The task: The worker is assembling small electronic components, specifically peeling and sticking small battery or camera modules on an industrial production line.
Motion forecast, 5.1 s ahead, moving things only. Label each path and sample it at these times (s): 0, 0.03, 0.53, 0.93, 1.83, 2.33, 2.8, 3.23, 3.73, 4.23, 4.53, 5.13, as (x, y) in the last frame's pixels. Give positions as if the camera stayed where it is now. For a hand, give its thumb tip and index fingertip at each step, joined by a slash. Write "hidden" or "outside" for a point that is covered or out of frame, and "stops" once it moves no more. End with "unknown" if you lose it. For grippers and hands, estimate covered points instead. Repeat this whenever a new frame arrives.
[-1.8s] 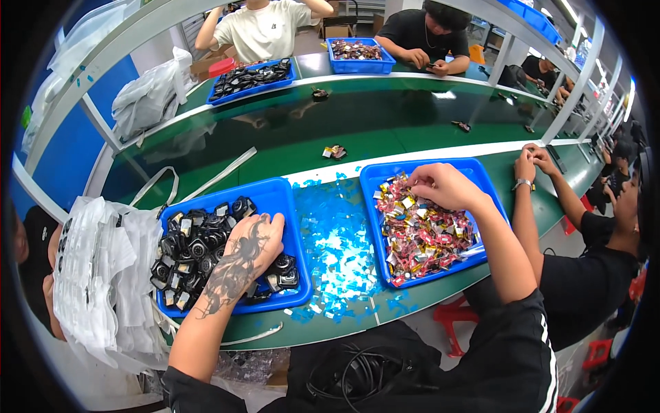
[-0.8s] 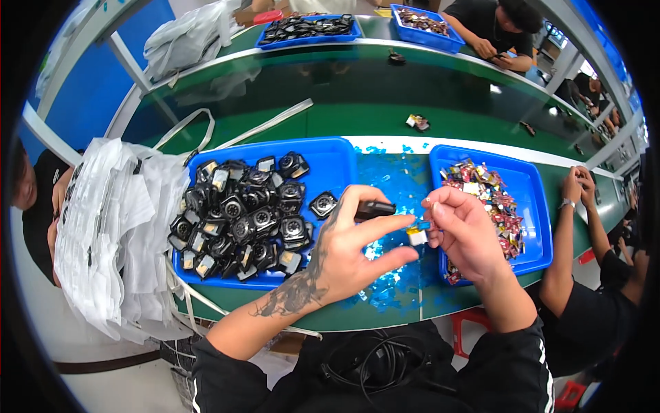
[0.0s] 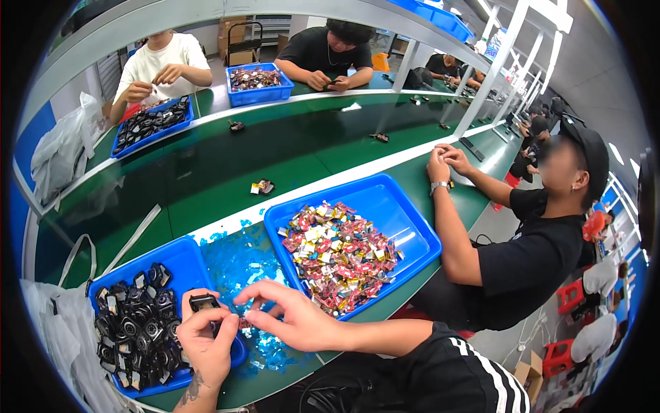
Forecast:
black smartwatch case: (204, 305) (205, 304) (218, 310) (224, 293) (232, 318) (226, 291) (248, 294) (250, 295) (250, 301) (232, 298) (232, 294) (229, 304)
red circuit board with battery: (243, 323) (246, 322) (243, 323) (268, 312) (255, 332) (260, 318) (260, 320) (259, 323) (260, 325) (249, 314) (251, 305) (241, 308)
left hand: (240, 325)/(233, 317) (241, 324)/(233, 317) (247, 333)/(243, 327) (253, 315)/(251, 308) (234, 317)/(222, 290) (231, 310)/(221, 280) (249, 316)/(245, 283) (250, 319)/(247, 286) (239, 316)/(238, 285) (238, 318)/(211, 284) (237, 314)/(245, 297) (247, 321)/(238, 312)
right hand: (247, 315)/(245, 307) (248, 311)/(246, 301) (248, 318)/(248, 308) (278, 299)/(264, 283) (258, 323)/(250, 317) (262, 310)/(255, 299) (256, 306)/(255, 300) (256, 306)/(257, 300) (254, 300)/(268, 281) (253, 333)/(254, 290) (260, 305)/(254, 296) (266, 300)/(257, 291)

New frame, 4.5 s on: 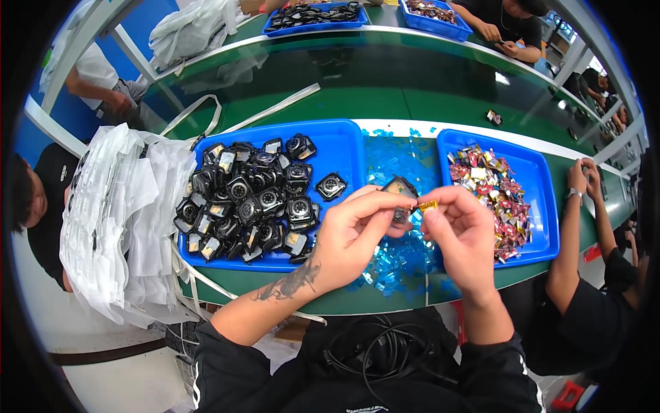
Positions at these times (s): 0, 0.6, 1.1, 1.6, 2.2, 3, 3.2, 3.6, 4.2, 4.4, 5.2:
black smartwatch case: (400, 192) (390, 200) (403, 223) (392, 224) (398, 210) (411, 152) (417, 87) (413, 91) hidden hidden (440, 95)
red circuit board with battery: (415, 211) (401, 209) (419, 235) (409, 212) (411, 207) (412, 156) (410, 87) hidden hidden hidden (434, 91)
left hand: (394, 215)/(411, 200) (398, 226)/(397, 213) (396, 245)/(396, 235) (408, 239)/(410, 224) (405, 235)/(411, 213) (406, 209)/(402, 161) (420, 231)/(445, 205) (438, 260)/(457, 240) (444, 271)/(421, 272) (440, 269)/(420, 268) (375, 179)/(382, 176)
right hand: (425, 214)/(421, 203) (437, 212)/(430, 199) (421, 231)/(424, 230) (418, 233)/(429, 217) (419, 223)/(439, 201) (429, 157)/(426, 122) (421, 94)/(423, 79) (410, 85)/(409, 73) (267, 161)/(250, 145) (264, 160)/(251, 152) (472, 152)/(467, 129)

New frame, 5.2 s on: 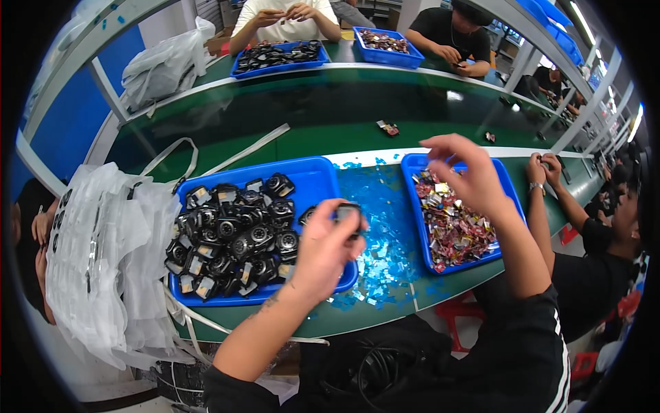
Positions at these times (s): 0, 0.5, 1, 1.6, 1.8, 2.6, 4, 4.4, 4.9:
black smartwatch case: (348, 218) (343, 217) (352, 215) (363, 224) (354, 221) (352, 212) (358, 213) (371, 209) (373, 210)
red circuit board with battery: hidden (439, 177) (397, 232) (390, 248) (388, 238) (380, 220) (366, 244) (373, 237) (379, 240)
left hand: (351, 209)/(356, 206) (344, 217)/(341, 199) (379, 244)/(376, 227) (382, 253)/(381, 241) (371, 239)/(371, 234) (357, 216)/(352, 204) (357, 224)/(363, 210) (365, 229)/(367, 203) (367, 231)/(370, 207)
right hand: (432, 172)/(426, 153) (438, 181)/(438, 174) (399, 231)/(400, 221) (384, 230)/(380, 229) (394, 231)/(382, 216) (391, 227)/(386, 223) (371, 229)/(365, 216) (378, 225)/(381, 218) (380, 224)/(380, 220)

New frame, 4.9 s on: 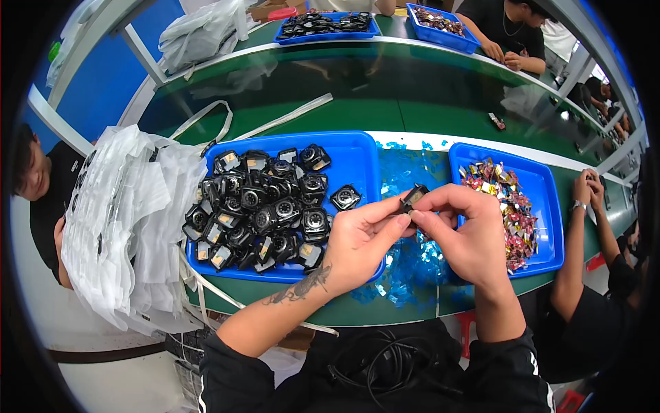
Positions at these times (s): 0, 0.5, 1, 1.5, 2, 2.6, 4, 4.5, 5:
black smartwatch case: (415, 197) (417, 203) (408, 197) (422, 217) (423, 212) (416, 213) (424, 125) stops
red circuit board with battery: (416, 231) (419, 231) (424, 225) (426, 242) (418, 225) (408, 222) (418, 122) stops
black smartwatch case: hidden hidden hidden hidden hidden hidden (382, 202) (400, 218) (380, 211)
red circuit board with battery: hidden hidden hidden hidden hidden hidden (476, 177) (427, 232) (408, 220)
left hand: (404, 220)/(412, 193) (405, 224)/(415, 197) (395, 211)/(399, 178) (408, 234)/(422, 222) (413, 239)/(421, 207) (411, 234)/(401, 188) (374, 197)/(375, 173) (418, 243)/(418, 234) (403, 210)/(401, 206)
right hand: (420, 214)/(420, 209) (421, 217)/(425, 216) (428, 230)/(440, 203) (439, 233)/(442, 225) (427, 231)/(442, 211) (419, 226)/(431, 192) (481, 168)/(484, 160) (430, 228)/(438, 223) (438, 222)/(440, 211)

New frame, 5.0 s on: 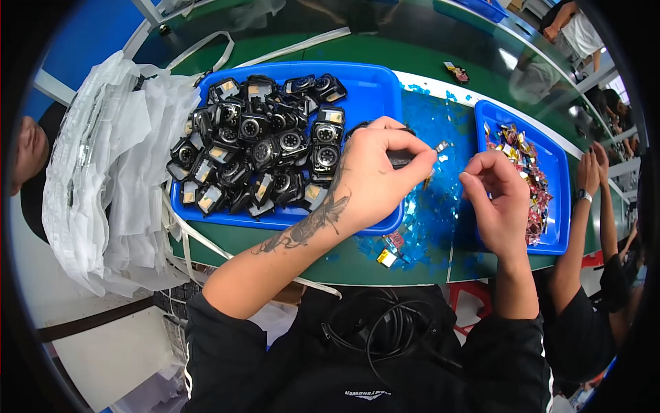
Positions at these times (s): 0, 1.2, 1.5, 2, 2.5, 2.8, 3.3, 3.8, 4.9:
black smartwatch case: (400, 155) (391, 145) (394, 140) (431, 159) (443, 157) (445, 157) (445, 155) (440, 173) (439, 178)
red circuit board with battery: (431, 168) (430, 169) (436, 165) (457, 180) (446, 190) (446, 191) (451, 190) (457, 202) (432, 191)
left hand: (427, 157)/(424, 153) (422, 160)/(422, 158) (428, 158)/(429, 158) (435, 165)/(439, 134) (432, 176)/(443, 138) (432, 178)/(446, 140) (433, 169)/(453, 141) (433, 200)/(454, 180) (440, 197)/(452, 157)
right hand: (461, 176)/(466, 165) (548, 178)/(549, 177) (467, 196)/(469, 189) (481, 183)/(487, 172) (449, 177)/(453, 170) (447, 176)/(452, 169) (460, 191)/(479, 176) (465, 196)/(463, 188) (444, 187)/(467, 168)

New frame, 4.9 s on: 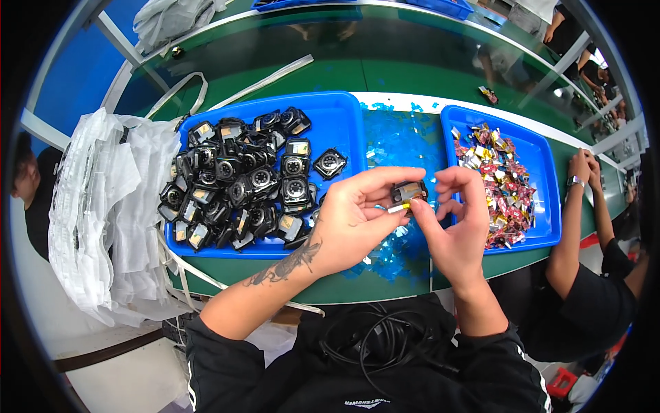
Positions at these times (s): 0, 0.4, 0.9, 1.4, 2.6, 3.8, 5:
black smartwatch case: (409, 193) (398, 71) (404, 73) stops
red circuit board with battery: (400, 208) (389, 73) (396, 69) stops
black smartwatch case: hidden hidden (338, 157) (379, 197) (388, 185) (408, 177) (405, 165)
left hand: (409, 213)/(418, 171) (317, 164)/(307, 139) (332, 173)/(343, 155) (378, 186)/(374, 162) (406, 213)/(406, 206) (400, 200)/(412, 160) (387, 194)/(416, 168)
right hand: (416, 201)/(437, 179) (410, 80)/(417, 68) (359, 118)/(350, 131) (446, 181)/(441, 162) (426, 202)/(433, 196) (413, 195)/(415, 184) (413, 212)/(424, 196)

